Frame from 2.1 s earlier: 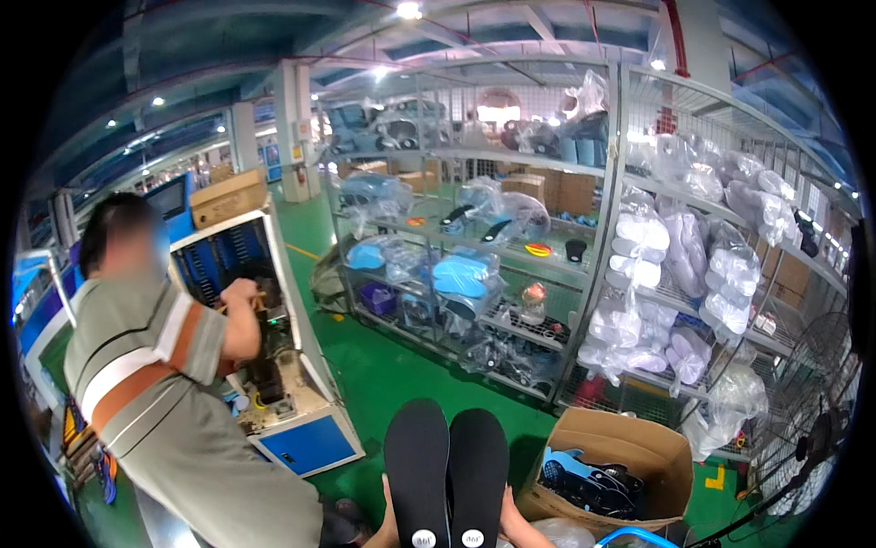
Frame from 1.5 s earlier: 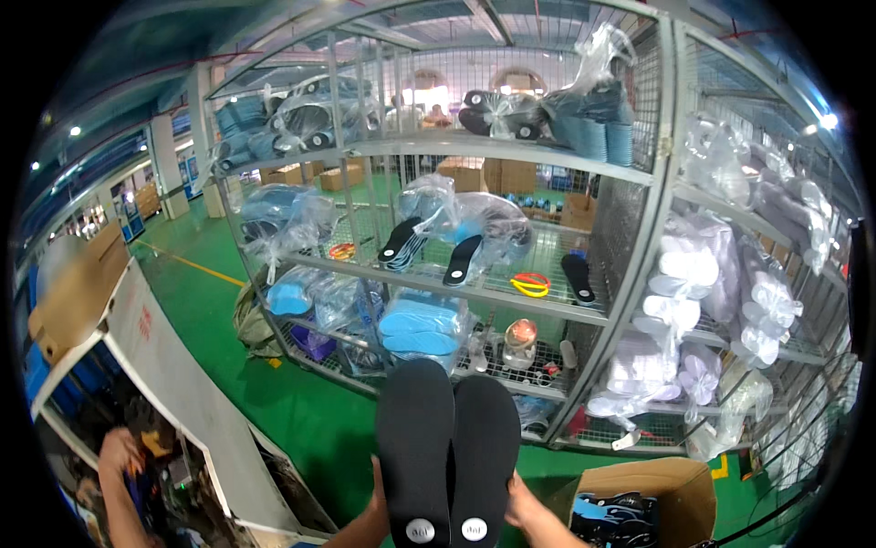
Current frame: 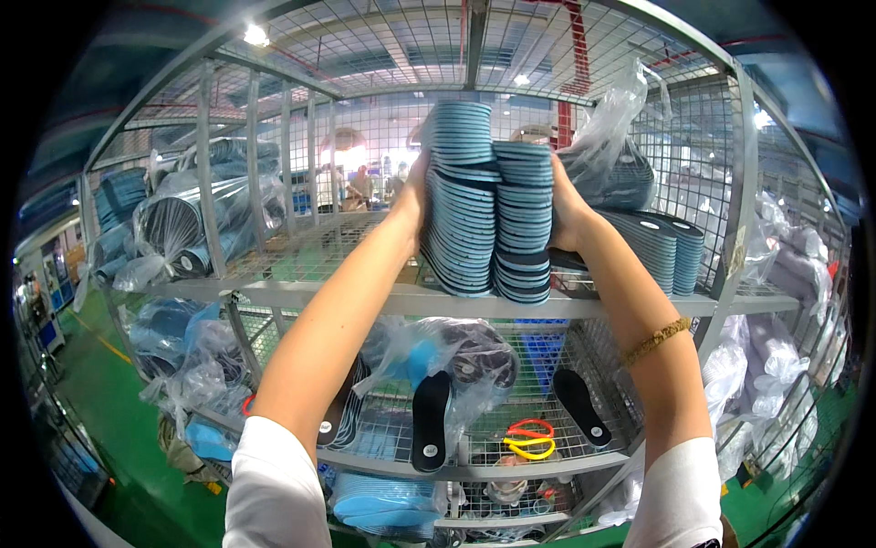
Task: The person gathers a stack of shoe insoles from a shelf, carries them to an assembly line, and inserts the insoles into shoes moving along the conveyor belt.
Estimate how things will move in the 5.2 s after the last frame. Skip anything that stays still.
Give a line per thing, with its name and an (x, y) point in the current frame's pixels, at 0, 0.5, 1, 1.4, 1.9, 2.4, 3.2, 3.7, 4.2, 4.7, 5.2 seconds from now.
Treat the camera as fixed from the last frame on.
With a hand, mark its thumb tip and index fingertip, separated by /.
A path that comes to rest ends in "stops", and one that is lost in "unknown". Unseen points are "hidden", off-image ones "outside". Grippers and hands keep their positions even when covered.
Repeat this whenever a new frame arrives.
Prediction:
double stack of black and blue insoles: (489, 205) (489, 213) (472, 214) (461, 215) (461, 215) hidden hidden hidden hidden hidden hidden
left hand: (420, 142)/(462, 168) (419, 134)/(465, 158) (400, 130)/(426, 151) (361, 128)/(368, 133) (359, 136)/(335, 115) unknown
right hand: (547, 146)/(497, 184) (547, 148)/(492, 179) (563, 149)/(510, 175) (585, 142)/(547, 158) (645, 426)/(657, 362) outside outside outside outside outside outside

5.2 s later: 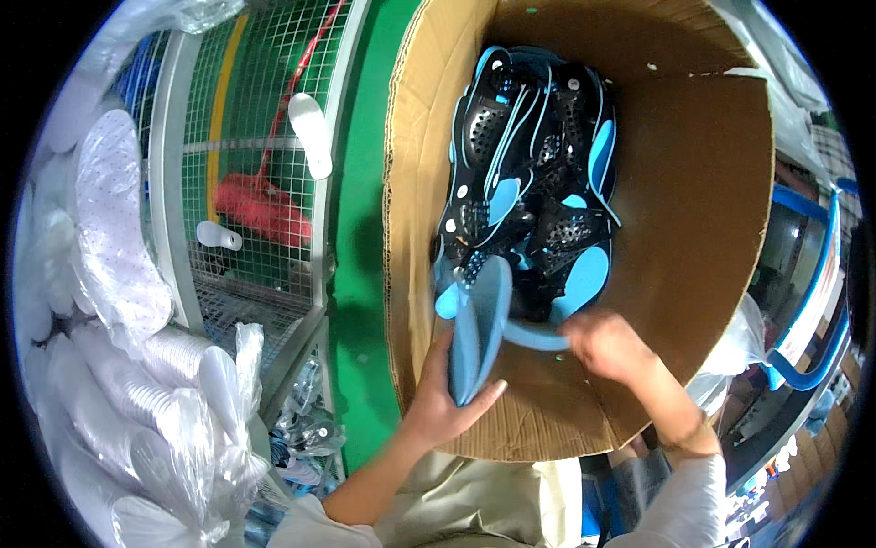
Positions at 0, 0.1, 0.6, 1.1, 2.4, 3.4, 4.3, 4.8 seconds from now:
small bunch of black and blue insoles: (476, 336) (536, 362) (484, 348) (514, 330) (574, 361) (560, 447) hidden hidden
small bunch of black and blue insoles: hidden hidden hidden hidden hidden hidden (596, 193) (534, 281)
left hand: (499, 393)/(468, 341) (520, 413)/(492, 340) (502, 411)/(506, 391) (507, 377)/(471, 329) (535, 428)/(565, 388) (556, 516)/(567, 450) (607, 209)/(606, 204) (525, 267)/(530, 256)
right hand: (572, 338)/(571, 334) (591, 383)/(584, 378) (521, 220)/(518, 206) (552, 287)/(547, 281) (606, 428)/(606, 398) (509, 533)/(584, 461) (733, 459)/(733, 449) (576, 282)/(604, 255)

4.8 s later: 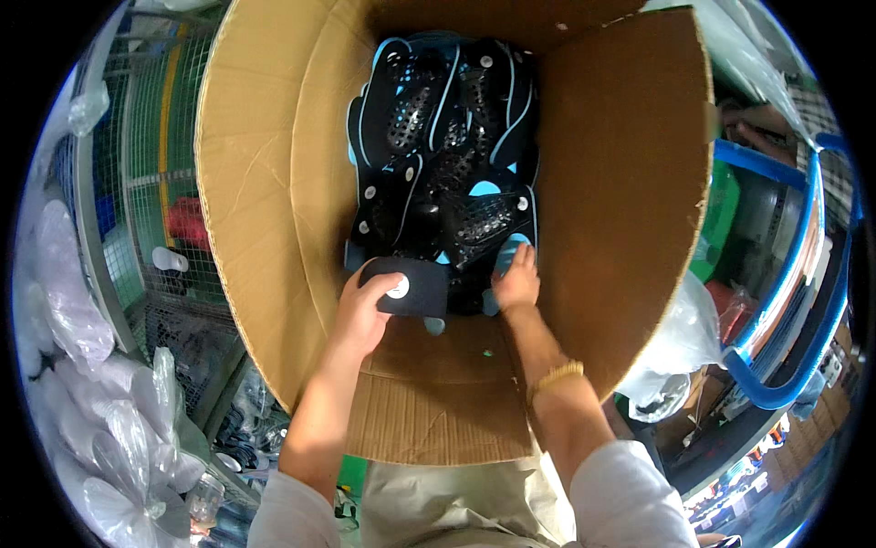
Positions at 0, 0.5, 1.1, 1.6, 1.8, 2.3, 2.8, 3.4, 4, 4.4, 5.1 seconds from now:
small bunch of black and blue insoles: (405, 286) (376, 323) (409, 251) (406, 313) (394, 331) (401, 286) (350, 304) (349, 320) (396, 338) (363, 318) (372, 303)
left hand: (393, 274)/(401, 261) (407, 370)/(405, 346) (422, 345)/(431, 301) (440, 366)/(422, 323) (411, 357)/(417, 340) (432, 342)/(381, 302) (387, 351)/(363, 321) (361, 322)/(388, 320) (429, 434)/(444, 394) (403, 384)/(382, 337) (431, 394)/(424, 345)
right hand: (496, 274)/(526, 242) (507, 289)/(519, 275) (498, 306)/(512, 302) (456, 326)/(420, 307) (449, 315)/(456, 296) (444, 309)/(440, 299) (409, 185)/(428, 183) (499, 284)/(492, 291) (426, 428)/(425, 437) (389, 212)/(408, 185) (416, 382)/(414, 365)

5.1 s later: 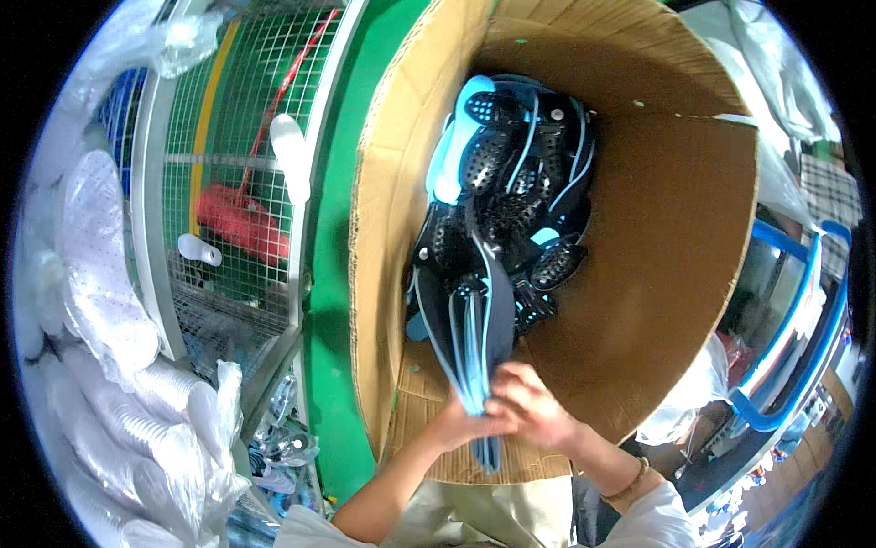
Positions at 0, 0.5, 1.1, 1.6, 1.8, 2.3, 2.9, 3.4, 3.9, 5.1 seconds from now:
small bunch of black and blue insoles: (468, 336) (470, 465) (640, 456) (774, 389) stops
handful of black and blue insoles: hidden hidden hidden hidden hidden (522, 150) (504, 154) (547, 306) (547, 378) (446, 377)
left hand: (508, 419)/(500, 376) (445, 532)/(487, 493) (632, 495)/(625, 467) (574, 329)/(578, 314) (497, 243)/(494, 235) (518, 176)/(504, 161) (466, 196)/(473, 162) (483, 258)/(543, 251) (533, 372)/(534, 344) (443, 430)/(442, 403)
right hand: (497, 408)/(495, 393) (550, 493)/(578, 444) (686, 525)/(715, 461) (780, 401)/(797, 407) (762, 458)/(767, 435) (587, 180)/(575, 146) (600, 191)/(601, 181) (566, 339)/(557, 315) (579, 430)/(584, 415) (432, 216)/(453, 168)

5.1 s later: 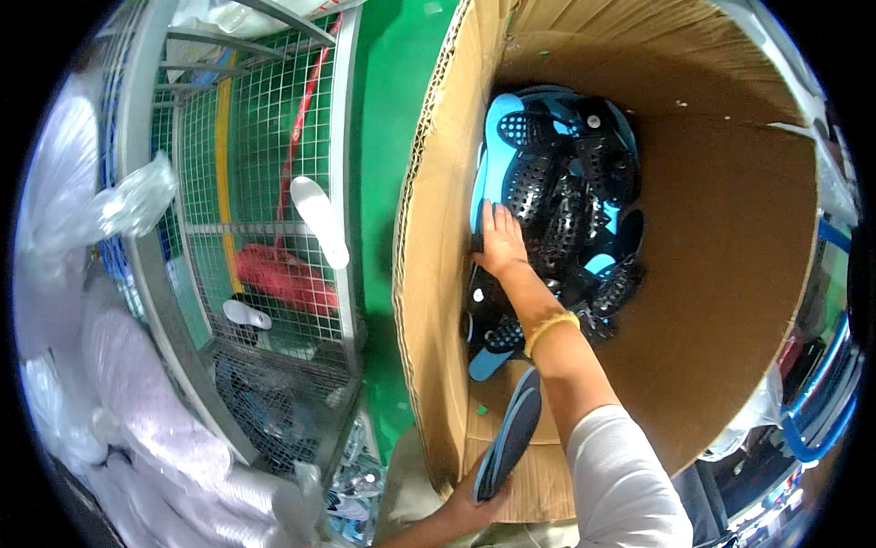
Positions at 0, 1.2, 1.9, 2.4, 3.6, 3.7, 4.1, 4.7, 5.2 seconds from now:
handful of black and blue insoles: (509, 436) (463, 404) (619, 540) outside (514, 520) (473, 540) (501, 535) outside outside
loose bunch of black and blue insoles: (495, 164) (556, 198) (788, 401) hidden (744, 511) (757, 489) (672, 485) (650, 487) outside
left hand: (508, 486)/(507, 459) (487, 458)/(484, 434) (627, 532)/(647, 504) outside (530, 537)/(545, 510) outside/(501, 518) (570, 545)/(594, 513) outside outside/(616, 547)
right hand: (477, 256)/(491, 201) (528, 220)/(542, 206) (693, 480)/(737, 440) outside (717, 537)/(736, 510) (756, 518)/(768, 478) (732, 494)/(715, 467) (704, 506)/(682, 480) outside/(735, 533)

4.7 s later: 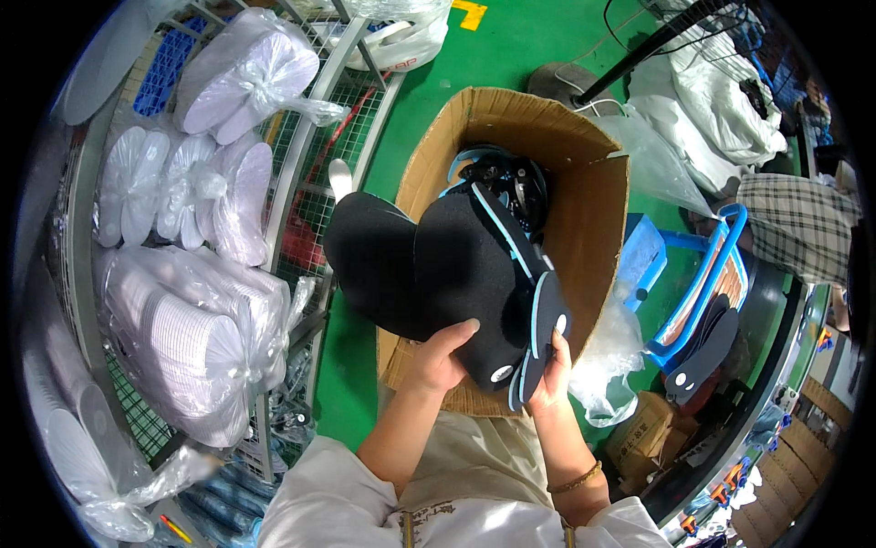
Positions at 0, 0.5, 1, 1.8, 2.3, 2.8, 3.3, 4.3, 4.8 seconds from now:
handful of black and blue insoles: (397, 281) (408, 322) outside (392, 456) (460, 415) (416, 435) (380, 420) (523, 518) (636, 519)
loose bunch of black and blue insoles: (504, 288) (563, 338) (640, 508) (652, 471) (681, 422) (571, 466) (611, 399) outside (652, 534)
left hand: (469, 326)/(483, 283) (490, 387)/(495, 348) (556, 546)/(588, 518) (382, 474)/(428, 419) (416, 419)/(449, 375) (394, 450)/(423, 410) (376, 445)/(382, 406) outside/(550, 517) (630, 533)/(637, 525)
right hand: (555, 330)/(535, 315) (593, 375)/(591, 352) (671, 516)/(683, 493) (649, 485)/(633, 452) (688, 433)/(675, 402) (567, 507)/(556, 458) (633, 405)/(618, 373) outside/(586, 539) (666, 537)/(669, 518)

